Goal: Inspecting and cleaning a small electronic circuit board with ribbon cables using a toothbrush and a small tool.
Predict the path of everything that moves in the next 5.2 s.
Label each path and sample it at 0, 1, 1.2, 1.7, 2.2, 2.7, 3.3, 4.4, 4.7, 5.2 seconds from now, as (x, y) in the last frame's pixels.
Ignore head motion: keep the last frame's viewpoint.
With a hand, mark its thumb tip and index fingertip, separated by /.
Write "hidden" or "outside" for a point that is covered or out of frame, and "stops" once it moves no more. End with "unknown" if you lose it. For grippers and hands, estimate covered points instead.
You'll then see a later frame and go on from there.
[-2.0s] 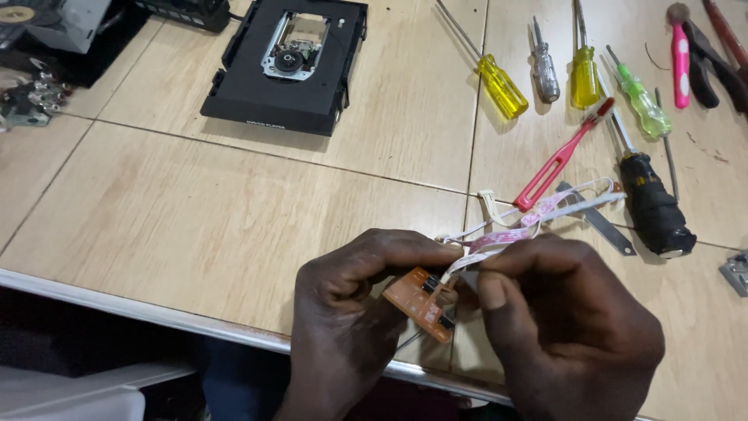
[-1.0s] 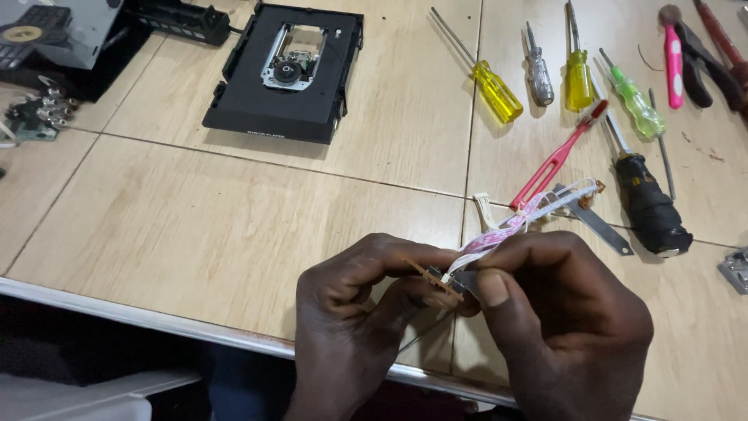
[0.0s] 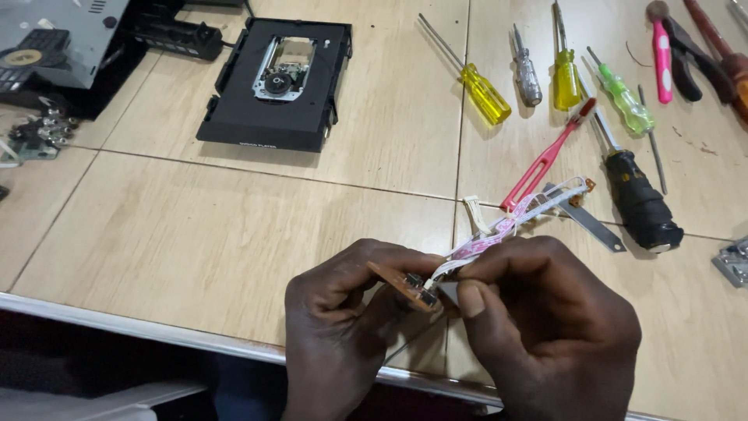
circuit board with ribbon cables: (407, 288) (415, 305) (418, 307) (415, 305) (421, 306) (428, 306) (422, 302) (415, 298) (411, 294) (401, 278)
trapezoid utility blade: (449, 290) (455, 300) (456, 295) (456, 294) (456, 294) (457, 294) (456, 290) (448, 300) (449, 293) (464, 281)
left hand: (447, 297)/(439, 265) (438, 285)/(448, 271) (429, 288)/(446, 271) (441, 286)/(445, 269) (426, 287)/(445, 268) (418, 288)/(443, 269) (417, 286)/(442, 268) (441, 291)/(443, 273) (432, 281)/(436, 274) (410, 276)/(431, 263)
right hand: (468, 280)/(471, 284) (473, 294)/(476, 290) (474, 289)/(475, 286) (473, 288)/(476, 288) (475, 288)/(476, 290) (475, 289)/(477, 289) (477, 282)/(480, 283) (464, 296)/(470, 295) (467, 286)/(473, 280) (486, 280)/(492, 273)

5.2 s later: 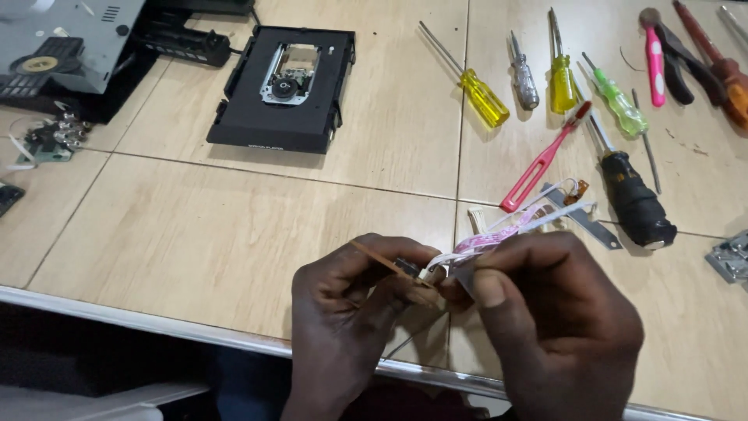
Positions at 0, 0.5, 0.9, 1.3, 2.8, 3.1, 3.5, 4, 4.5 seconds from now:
circuit board with ribbon cables: (403, 271) (395, 250) (396, 248) (397, 248) (394, 246) (392, 246) (394, 246) (387, 243) (386, 244)
trapezoid utility blade: (463, 275) (442, 265) (429, 254) (422, 256) (420, 254) (419, 254) (425, 250) (418, 251) (420, 256)
left hand: (411, 268)/(431, 258) (405, 263)/(409, 237) (407, 254)/(412, 235) (409, 255)/(411, 243) (399, 247)/(407, 245) (400, 246)/(411, 246) (402, 249)/(410, 250) (401, 252)/(407, 237) (399, 253)/(409, 238)
right hand: (483, 273)/(490, 267) (454, 266)/(468, 252) (443, 260)/(454, 247) (438, 261)/(446, 246) (432, 253)/(435, 256) (434, 256)/(437, 254) (438, 258)/(448, 245) (430, 257)/(435, 256) (431, 260)/(437, 259)

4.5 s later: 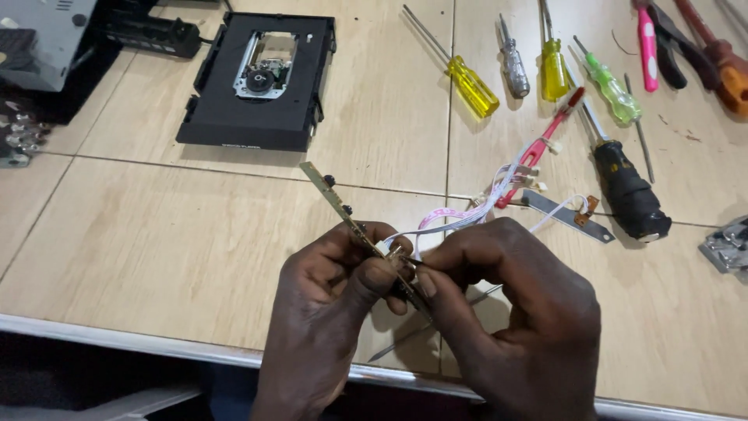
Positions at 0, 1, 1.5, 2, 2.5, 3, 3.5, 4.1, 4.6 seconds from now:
trapezoid utility blade: (413, 263) (405, 263) (479, 235) (414, 255) (410, 252) (408, 265) (412, 246) (505, 235) hidden
left hand: (390, 261)/(401, 240) (394, 264)/(404, 244) (396, 255)/(403, 237) (403, 268)/(404, 243) (404, 265)/(402, 243) (399, 269)/(400, 240) (403, 263)/(401, 242) (395, 255)/(395, 230) (397, 257)/(403, 232)
right hand: (425, 268)/(431, 266) (419, 266)/(425, 265) (477, 253)/(501, 220) (434, 269)/(436, 239) (423, 263)/(430, 250) (419, 272)/(425, 262) (430, 252)/(434, 243) (509, 248)/(515, 228) (515, 243)/(526, 243)

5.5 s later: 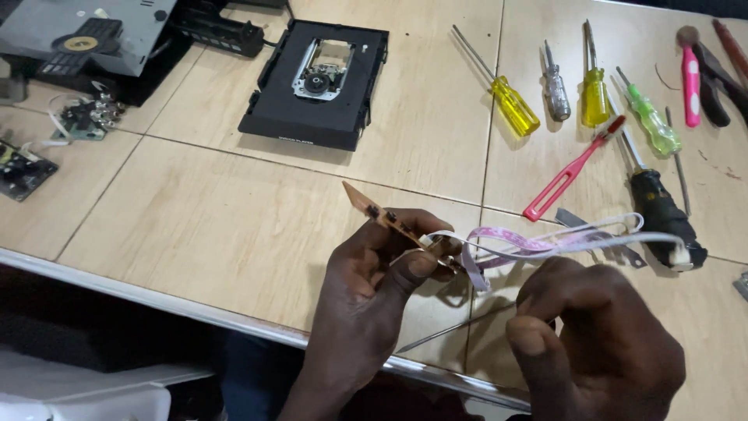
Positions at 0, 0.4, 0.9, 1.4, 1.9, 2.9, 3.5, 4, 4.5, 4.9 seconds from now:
circuit board with ribbon cables: (409, 236) (414, 260) (450, 304) (446, 291) (419, 257) (437, 224) (437, 229) (442, 226) (436, 217) (444, 224)
trapezoid utility blade: hidden hidden hidden hidden hidden (474, 257) (458, 259) (445, 258) (512, 301) (525, 323)
left hand: (433, 247)/(443, 230) (444, 263)/(439, 250) (439, 269)/(456, 254) (388, 252)/(406, 214) (360, 212)/(440, 189) (436, 286)/(437, 172) (445, 289)/(447, 181) (450, 277)/(449, 186) (434, 266)/(431, 173) (441, 271)/(437, 175)
right hand: (519, 315)/(528, 318) (496, 349)/(523, 290) (445, 330)/(481, 308) (456, 328)/(468, 321) (410, 317)/(402, 317) (474, 274)/(486, 246) (463, 276)/(469, 255) (458, 271)/(458, 257) (527, 310)/(536, 301) (545, 319)/(547, 313)

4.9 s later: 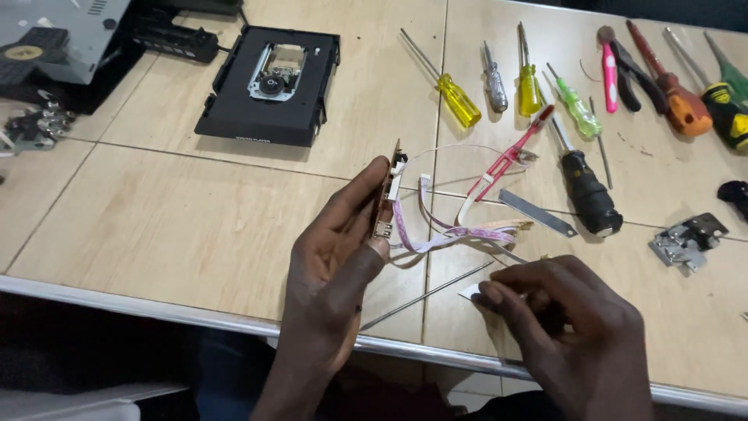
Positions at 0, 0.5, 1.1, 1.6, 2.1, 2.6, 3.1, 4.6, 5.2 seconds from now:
circuit board with ribbon cables: (388, 205) (440, 233) (486, 189) (434, 222) (381, 231) (359, 227) (353, 229) (359, 249) (365, 242)
trapezoid utility blade: (471, 292) (484, 301) stops
red toothbrush: (511, 154) (511, 154) (511, 154) (511, 154) (511, 154) (511, 154) (511, 176) (381, 251) (389, 267)
short yellow screwdriver: (528, 81) (528, 81) (528, 81) (528, 81) (528, 81) (528, 81) (520, 87) (514, 85) (514, 85)
left hand: (386, 245)/(381, 163) (454, 287)/(434, 163) (342, 254)/(422, 247) (326, 255)/(451, 170) (368, 223)/(388, 161) (332, 207)/(364, 153) (332, 210)/(365, 157) (328, 219)/(363, 160) (321, 208)/(370, 154)
right hand: (490, 289)/(492, 284) (464, 205)/(460, 213) (537, 169)/(516, 174) (501, 172)/(459, 170) (455, 201)/(446, 209) (510, 136)/(522, 170) (508, 142)/(536, 146) (383, 274)/(381, 257) (397, 299)/(393, 253)

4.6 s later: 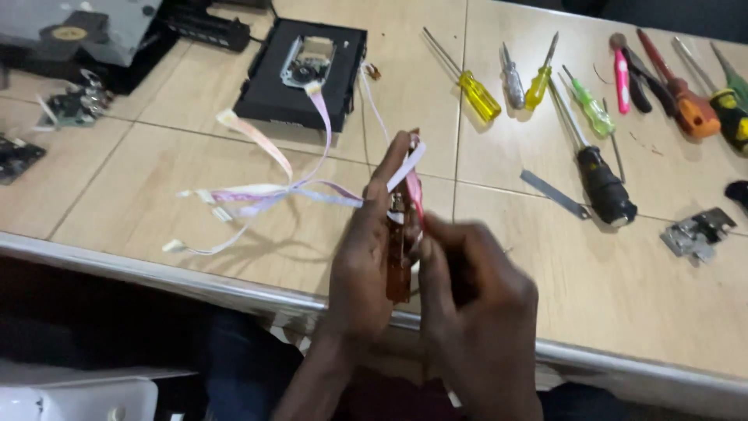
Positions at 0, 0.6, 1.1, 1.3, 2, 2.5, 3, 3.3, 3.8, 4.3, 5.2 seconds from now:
circuit board with ribbon cables: (401, 220) (404, 216) (400, 211) (414, 211) (406, 215) (401, 213) (401, 212) (399, 215) (410, 217) (411, 214) (435, 185)
red toothbrush: (422, 222) (445, 229) (432, 253) (468, 248) (433, 270) (422, 258) (424, 257) (453, 254) (441, 222) (468, 130) (480, 139)
left hand: (377, 188)/(405, 138) (369, 179)/(408, 136) (363, 179)/(404, 142) (381, 181)/(421, 136) (373, 187)/(411, 143) (364, 186)/(405, 138) (364, 186)/(406, 138) (363, 186)/(407, 139) (373, 189)/(428, 139) (370, 180)/(429, 135) (440, 211)/(428, 146)
right hand: (423, 244)/(420, 229) (435, 268)/(433, 225) (434, 300)/(416, 265) (459, 281)/(445, 241) (459, 317)/(433, 282) (462, 306)/(447, 268) (461, 301)/(450, 263) (493, 302)/(489, 272) (478, 222)/(481, 221) (505, 120)/(516, 121) (523, 144)/(526, 145)

